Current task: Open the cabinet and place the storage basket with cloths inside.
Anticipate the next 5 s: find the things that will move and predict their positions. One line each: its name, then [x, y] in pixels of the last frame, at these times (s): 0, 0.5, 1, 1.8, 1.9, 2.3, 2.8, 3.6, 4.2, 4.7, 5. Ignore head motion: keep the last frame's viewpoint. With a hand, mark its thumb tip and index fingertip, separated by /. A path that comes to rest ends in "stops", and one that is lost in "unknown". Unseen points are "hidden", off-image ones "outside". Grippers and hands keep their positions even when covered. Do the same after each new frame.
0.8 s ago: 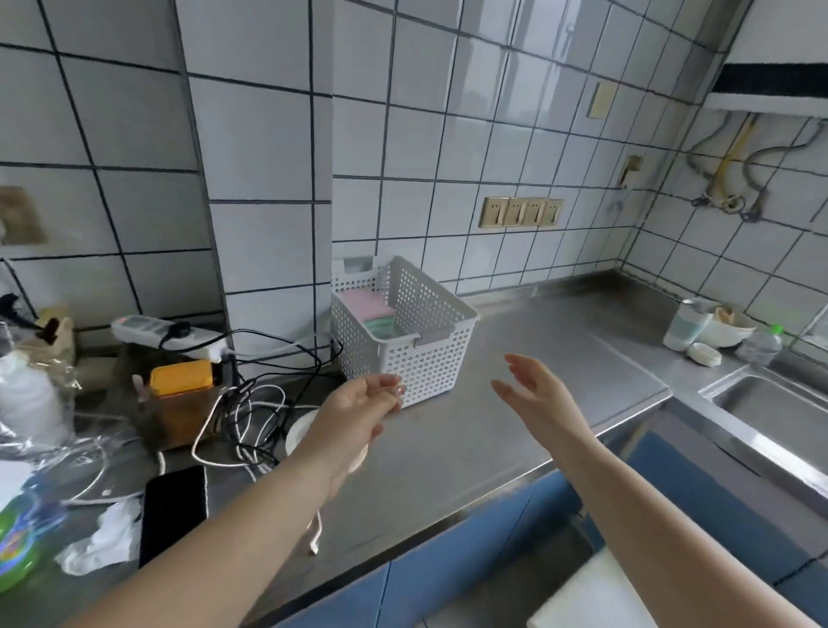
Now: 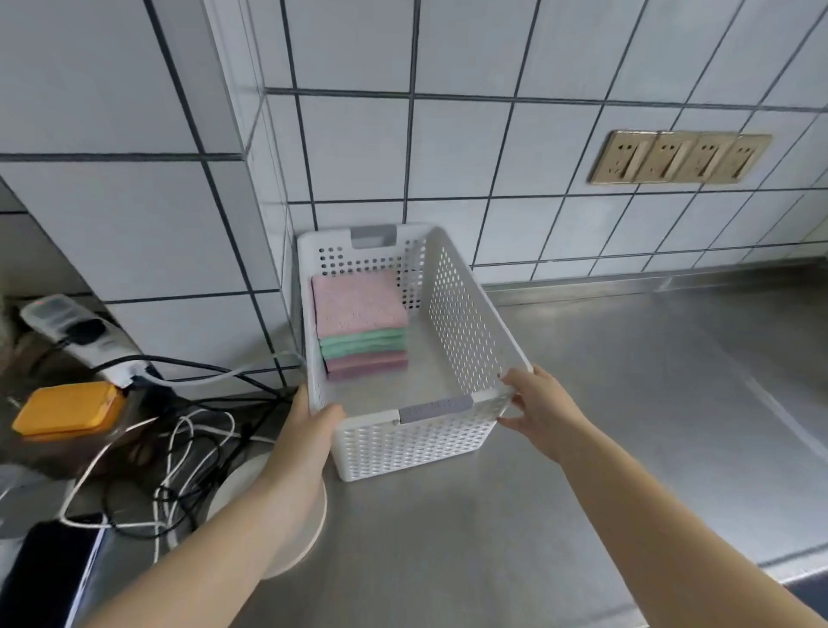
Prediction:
white perforated storage basket with folded cloths: [401, 352] [465, 395] hidden hidden hidden hidden hidden hidden hidden hidden hidden
left hand: [343, 412]/[349, 379] [378, 446]/[398, 385] outside unknown
right hand: [501, 385]/[491, 370] [596, 460]/[575, 408] unknown

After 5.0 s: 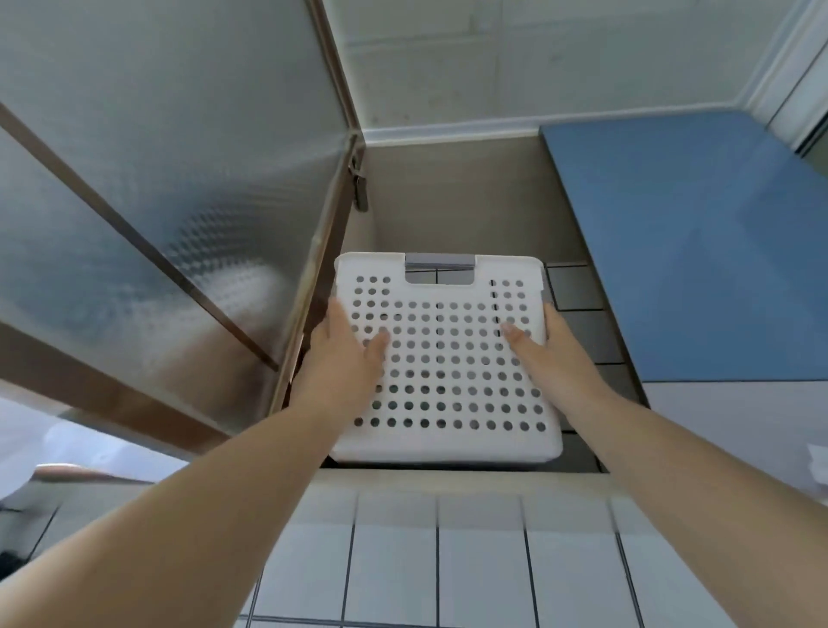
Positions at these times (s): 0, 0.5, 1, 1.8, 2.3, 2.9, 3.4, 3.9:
white perforated storage basket with folded cloths: [444, 360] [423, 370] [416, 371] [414, 280] [414, 280] hidden hidden hidden
blue cabinet door with pale bottom strip: [175, 207] [175, 207] [175, 207] [175, 207] [244, 158] [434, 218] [446, 265] [437, 282]
left hand: [386, 328]/[342, 293] [394, 422]/[385, 377] [385, 452]/[375, 395] outside outside [446, 553]/[435, 373] [563, 561]/[557, 435] [549, 567]/[551, 455]
right hand: [504, 319]/[511, 304] [477, 405]/[485, 357] [469, 413]/[479, 358] outside/[61, 464] unknown

